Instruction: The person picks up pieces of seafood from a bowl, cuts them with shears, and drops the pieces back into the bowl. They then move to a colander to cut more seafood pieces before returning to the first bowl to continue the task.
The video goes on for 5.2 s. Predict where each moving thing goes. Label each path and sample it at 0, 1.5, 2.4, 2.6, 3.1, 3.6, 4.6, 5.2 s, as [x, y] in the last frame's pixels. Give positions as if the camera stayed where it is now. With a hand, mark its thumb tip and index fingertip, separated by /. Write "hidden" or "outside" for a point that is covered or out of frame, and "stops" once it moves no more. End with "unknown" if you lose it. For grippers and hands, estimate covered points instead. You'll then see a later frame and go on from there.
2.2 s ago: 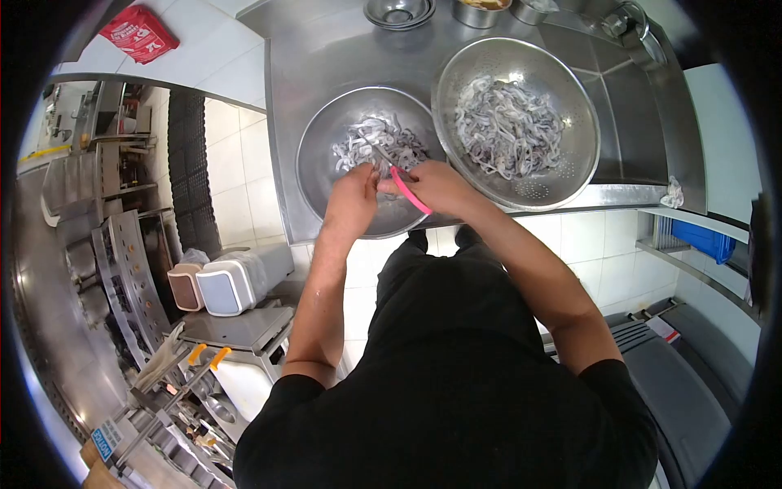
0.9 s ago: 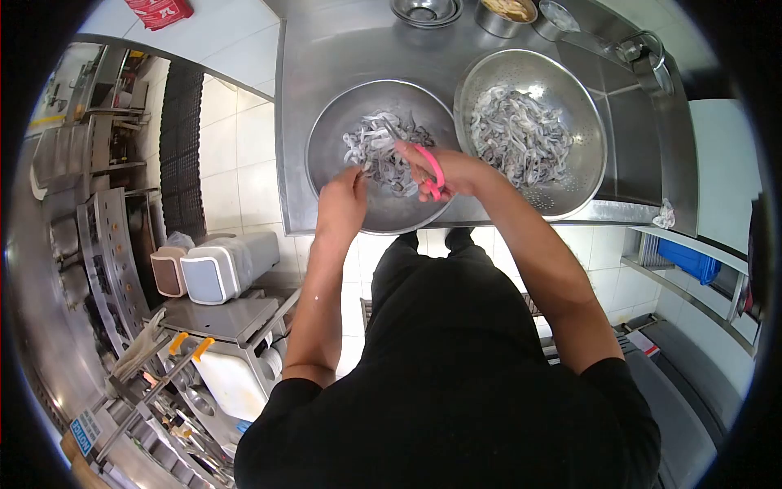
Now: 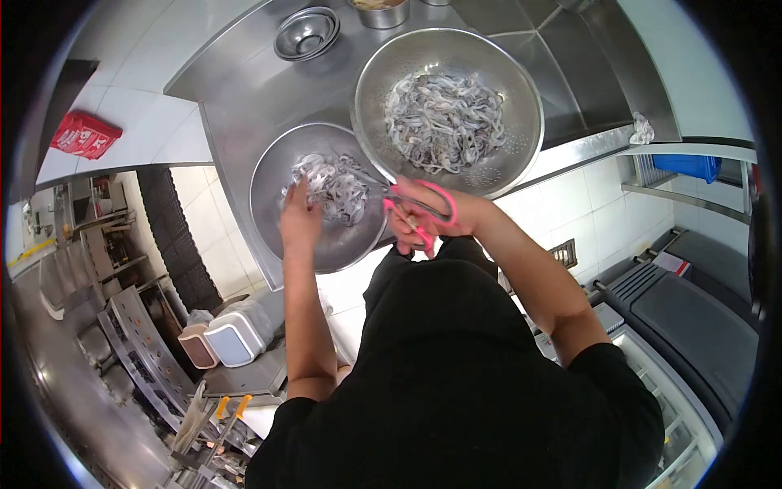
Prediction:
pink-handled kitchen shears: [397, 199] [569, 134] [564, 145] [540, 164] [481, 162] [423, 135] [426, 127] [363, 189]
gray-white raw seafood piece: hidden hidden [419, 122] [427, 116] [423, 126] [398, 157] [372, 130] [313, 106]
left hand: [317, 204]/[300, 176] [467, 139]/[464, 130] [425, 122]/[417, 120] [425, 117]/[427, 111] [425, 133]/[428, 127] [394, 159]/[405, 155] [371, 138]/[365, 134] [303, 88]/[301, 85]
right hand: [401, 173]/[413, 232] [579, 128]/[562, 164] [571, 141]/[555, 179] [547, 162]/[532, 201] [460, 177]/[461, 191] [411, 161]/[419, 146] [404, 161]/[418, 164] [381, 178]/[348, 224]

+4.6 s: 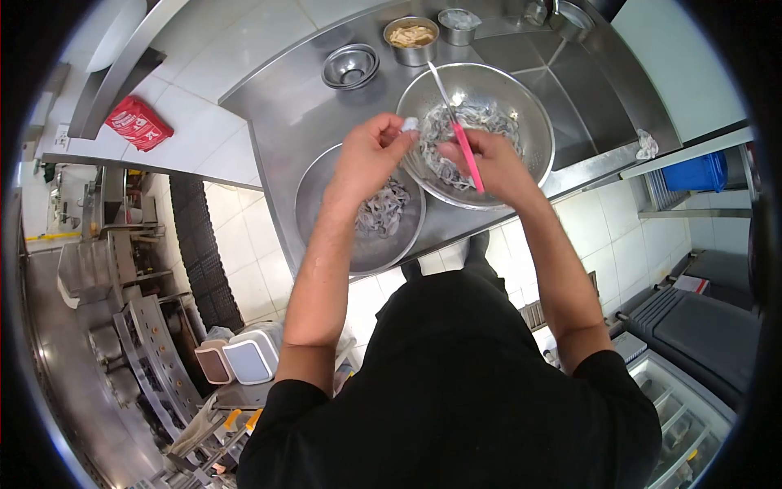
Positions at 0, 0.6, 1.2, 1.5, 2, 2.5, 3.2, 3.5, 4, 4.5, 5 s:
pink-handled kitchen shears: [457, 127] [410, 169] [401, 163] [402, 168] [405, 159] [390, 209] [391, 216] [395, 218] [386, 204] [383, 201] [487, 198]
gray-white raw seafood piece: [415, 130] [377, 98] [382, 132] [380, 140] [367, 166] [344, 176] [352, 175] [351, 187] [365, 191] [372, 201] [362, 183]
left hand: [414, 137]/[409, 135] [372, 82]/[368, 83] [377, 137]/[391, 125] [377, 147]/[387, 149] [372, 174]/[374, 170] [345, 187]/[337, 142] [357, 192]/[358, 153] [353, 195]/[369, 176] [368, 199]/[373, 204] [367, 207]/[371, 212] [362, 197]/[358, 190]
right hand: [441, 152]/[451, 159] [425, 157]/[394, 202] [414, 156]/[398, 199] [424, 153]/[402, 211] [425, 142]/[414, 199] [385, 215]/[406, 242] [389, 232]/[407, 246] [393, 236]/[405, 249] [386, 211]/[408, 241] [383, 205]/[409, 236] [476, 197]/[480, 222]

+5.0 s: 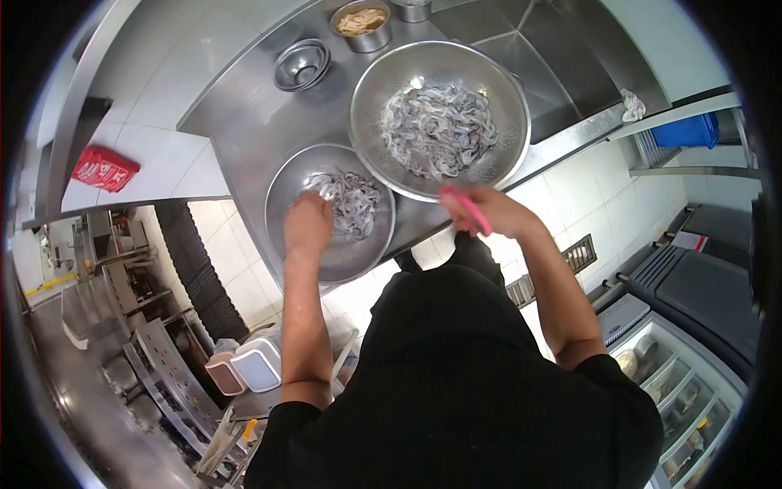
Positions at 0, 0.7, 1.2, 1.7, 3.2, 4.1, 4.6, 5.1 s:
pink-handled kitchen shears: [455, 196] [546, 139] [521, 151] [452, 188] [352, 212] [363, 215] [373, 228] [377, 231]
gray-white raw seafood piece: hidden hidden [431, 135] [413, 135] [343, 195] [318, 209] [317, 199] [319, 197]
left hand: [326, 207]/[322, 200] [418, 143]/[413, 134] [422, 137]/[420, 130] [419, 134]/[412, 127] [347, 209]/[353, 207] [328, 220]/[287, 176] [326, 207]/[291, 169] [325, 207]/[293, 169]
right hand: [440, 199]/[450, 221] [544, 140]/[546, 170] [518, 153]/[525, 184] [459, 181]/[447, 223] [356, 203]/[376, 239] [359, 244]/[376, 238] [370, 248]/[387, 258] [373, 253]/[395, 258]

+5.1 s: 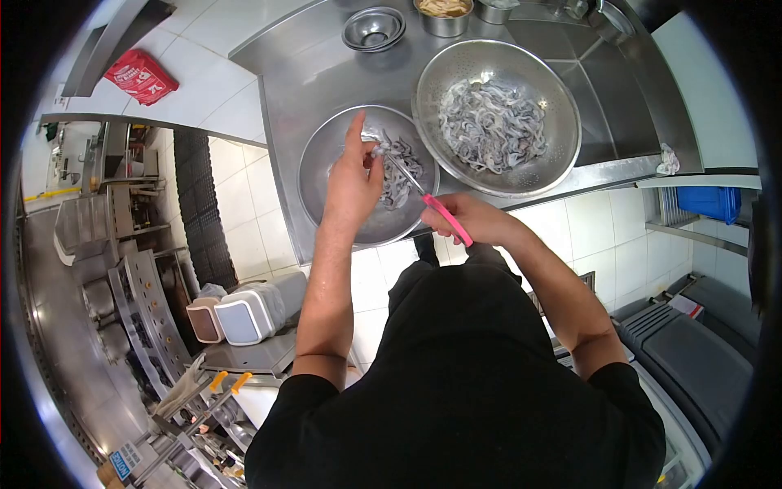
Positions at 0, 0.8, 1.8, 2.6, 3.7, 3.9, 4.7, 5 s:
pink-handled kitchen shears: [426, 198] [423, 191] [419, 196] [418, 190] [418, 188] [415, 186] [431, 175] [529, 171]
gray-white raw seafood piece: [376, 149] [389, 157] [386, 169] [386, 165] [394, 177] [398, 188] [372, 154] hidden
left hand: [379, 161]/[359, 114] [389, 173]/[370, 120] [386, 179]/[354, 128] [386, 167]/[385, 157] [388, 180]/[389, 174] [390, 184]/[394, 174] [376, 168]/[369, 144] [442, 140]/[444, 124]
right hand: [420, 218]/[435, 231] [413, 217]/[435, 221] [409, 221]/[435, 217] [406, 215]/[438, 209] [407, 217]/[443, 210] [402, 210]/[439, 212] [441, 153]/[442, 215] [548, 166]/[526, 210]

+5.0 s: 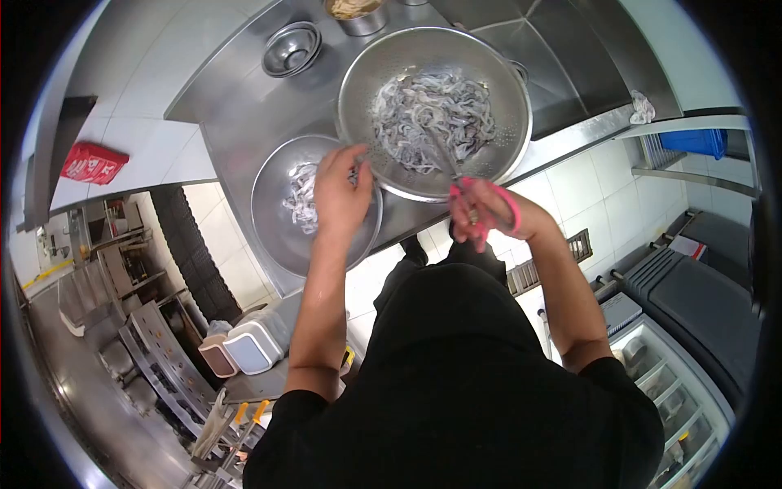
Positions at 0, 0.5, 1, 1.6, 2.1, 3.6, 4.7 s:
pink-handled kitchen shears: [459, 183] [554, 163] [543, 159] [456, 185] [417, 165] [343, 233] [357, 241]
gray-white raw seafood piece: hidden hidden [433, 118] [409, 98] [384, 121] [328, 202] [298, 184]
left hand: [367, 165]/[364, 148] [440, 126]/[430, 120] [436, 119]/[428, 117] [417, 100]/[408, 101] [391, 124]/[382, 123] [327, 203]/[332, 214] [304, 188]/[291, 167]
right hand: [477, 176]/[466, 223] [575, 158]/[546, 197] [559, 153]/[534, 192] [474, 178]/[446, 224] [438, 148]/[399, 195] [354, 215]/[368, 258] [360, 249]/[384, 273]

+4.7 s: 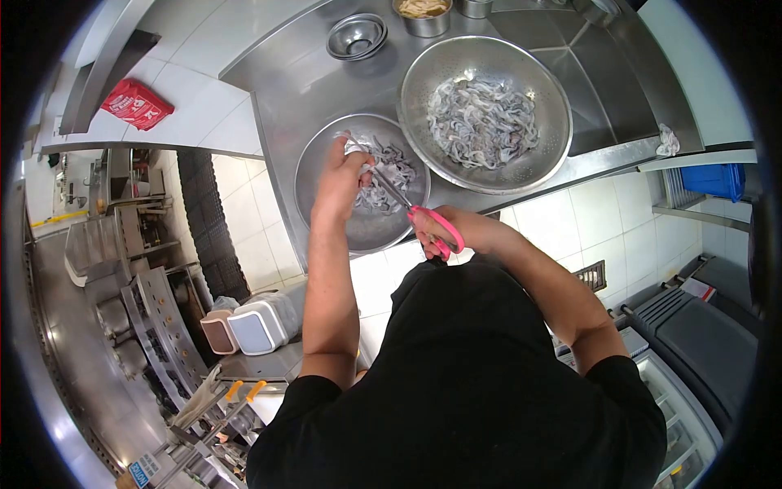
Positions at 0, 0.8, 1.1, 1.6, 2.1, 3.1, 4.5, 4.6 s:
pink-handled kitchen shears: [411, 209] [419, 199] [419, 197] [425, 196] [418, 194] [410, 194] [568, 169] [593, 168]
gray-white raw seafood piece: [357, 150] [363, 160] [381, 151] [373, 153] [387, 162] [380, 174] hidden hidden
left hand: [364, 153]/[350, 136] [353, 164]/[350, 170] [373, 154]/[371, 151] [377, 159]/[381, 165] [384, 169]/[388, 181] [380, 183]/[384, 191] [431, 134]/[426, 124] [474, 135]/[474, 125]
right hand: [415, 213]/[429, 247] [413, 209]/[435, 235] [413, 206]/[433, 234] [424, 198]/[435, 230] [415, 203]/[426, 230] [401, 221]/[428, 214] [582, 166]/[556, 194] [608, 164]/[585, 198]

